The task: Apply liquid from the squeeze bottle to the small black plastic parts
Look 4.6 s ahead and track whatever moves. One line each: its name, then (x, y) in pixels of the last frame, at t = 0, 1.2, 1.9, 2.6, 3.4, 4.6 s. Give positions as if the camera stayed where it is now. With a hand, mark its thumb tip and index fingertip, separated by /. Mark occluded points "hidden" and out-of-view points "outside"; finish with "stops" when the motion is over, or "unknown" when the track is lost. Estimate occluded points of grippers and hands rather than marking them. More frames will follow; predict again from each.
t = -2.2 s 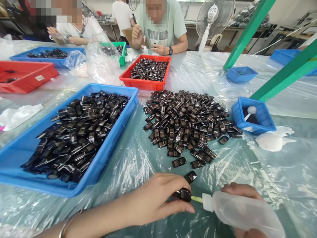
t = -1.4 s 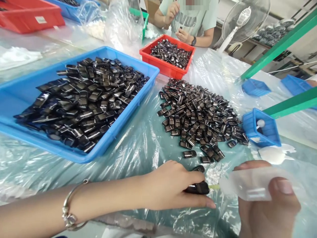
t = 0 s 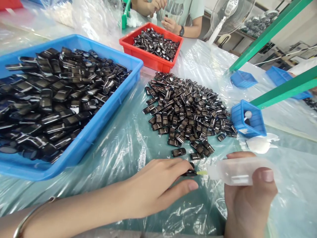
translucent squeeze bottle with yellow nozzle: (240, 172) (245, 175) (243, 175) (243, 175) (242, 161) (256, 159)
small black plastic part: (188, 173) (192, 175) (191, 175) (192, 175) (174, 136) (179, 148)
left hand: (197, 184)/(191, 182) (198, 184)/(199, 168) (198, 185)/(198, 169) (197, 183)/(198, 169) (178, 139)/(179, 133) (179, 151)/(189, 143)
right hand: (260, 165)/(231, 160) (280, 170)/(235, 163) (279, 171)/(234, 162) (271, 172)/(233, 163) (233, 161)/(244, 157) (204, 153)/(201, 154)

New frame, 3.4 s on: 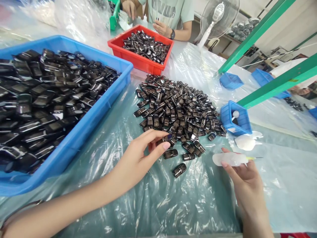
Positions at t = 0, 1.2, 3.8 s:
translucent squeeze bottle with yellow nozzle: (231, 159) (238, 159) (221, 161)
small black plastic part: (164, 139) (169, 151) hidden
left hand: (168, 142)/(170, 137) (170, 155)/(178, 146) (151, 129)/(155, 134)
right hand: (222, 160)/(232, 155) (192, 155)/(189, 156) (220, 165)/(220, 157)

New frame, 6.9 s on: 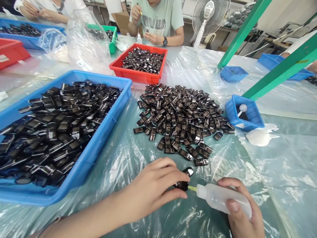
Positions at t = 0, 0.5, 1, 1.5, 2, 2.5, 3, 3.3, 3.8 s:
translucent squeeze bottle with yellow nozzle: (224, 200) (224, 200) (225, 195) (227, 196) (226, 196) (238, 185) (231, 156) stops
small black plastic part: (181, 185) (182, 186) (183, 178) (184, 180) (184, 180) (163, 147) (159, 143) (159, 145) (167, 152)
left hand: (189, 197)/(190, 183) (189, 194)/(191, 182) (183, 182)/(192, 172) (183, 184)/(194, 174) (182, 184)/(194, 175) (166, 151)/(173, 142) (160, 146)/(166, 137) (161, 147)/(166, 137) (168, 157)/(175, 147)
right hand: (228, 194)/(220, 186) (228, 194)/(221, 188) (231, 196)/(223, 185) (232, 194)/(222, 186) (232, 194)/(223, 186) (253, 183)/(236, 173) (233, 167)/(246, 163) (173, 175)/(172, 166) (182, 163)/(178, 163)

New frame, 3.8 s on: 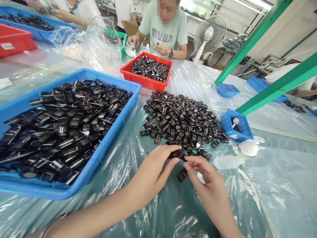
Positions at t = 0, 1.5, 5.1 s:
small black plastic part: (145, 133) hidden (184, 185)
left hand: (176, 159)/(182, 149) (135, 138)/(147, 126) (192, 196)/(196, 185)
right hand: (188, 165)/(184, 165) (241, 175)/(254, 164) unknown

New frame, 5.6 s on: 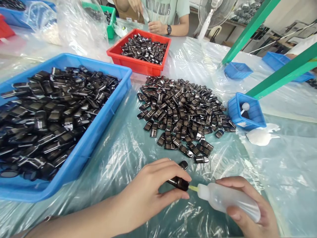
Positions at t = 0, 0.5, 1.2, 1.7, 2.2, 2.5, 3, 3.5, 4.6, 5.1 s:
translucent squeeze bottle with yellow nozzle: hidden (228, 198) (233, 193) (231, 193) (231, 193) (234, 176) (238, 164) stops
small black plastic part: (179, 182) (180, 177) (184, 176) (184, 176) (183, 175) (162, 136) (163, 139) (169, 148) (190, 184) hidden
left hand: (190, 196)/(192, 183) (188, 188)/(191, 178) (180, 178)/(194, 171) (180, 178)/(194, 172) (178, 175)/(192, 170) (164, 140)/(170, 132) (164, 143)/(170, 135) (168, 151)/(178, 143) (176, 182)/(196, 179) (109, 152)/(132, 118)

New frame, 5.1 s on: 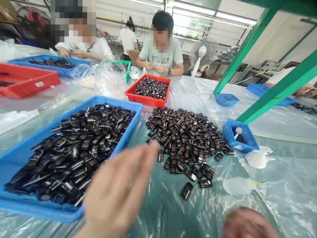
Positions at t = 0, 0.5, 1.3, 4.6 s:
translucent squeeze bottle with yellow nozzle: (239, 186) (239, 186) (242, 186) (234, 221)
small black plastic part: (160, 156) (161, 157) (163, 160) (193, 214)
left hand: (142, 172)/(159, 149) (154, 163)/(162, 155) (165, 164)/(166, 167) (205, 224)/(201, 211)

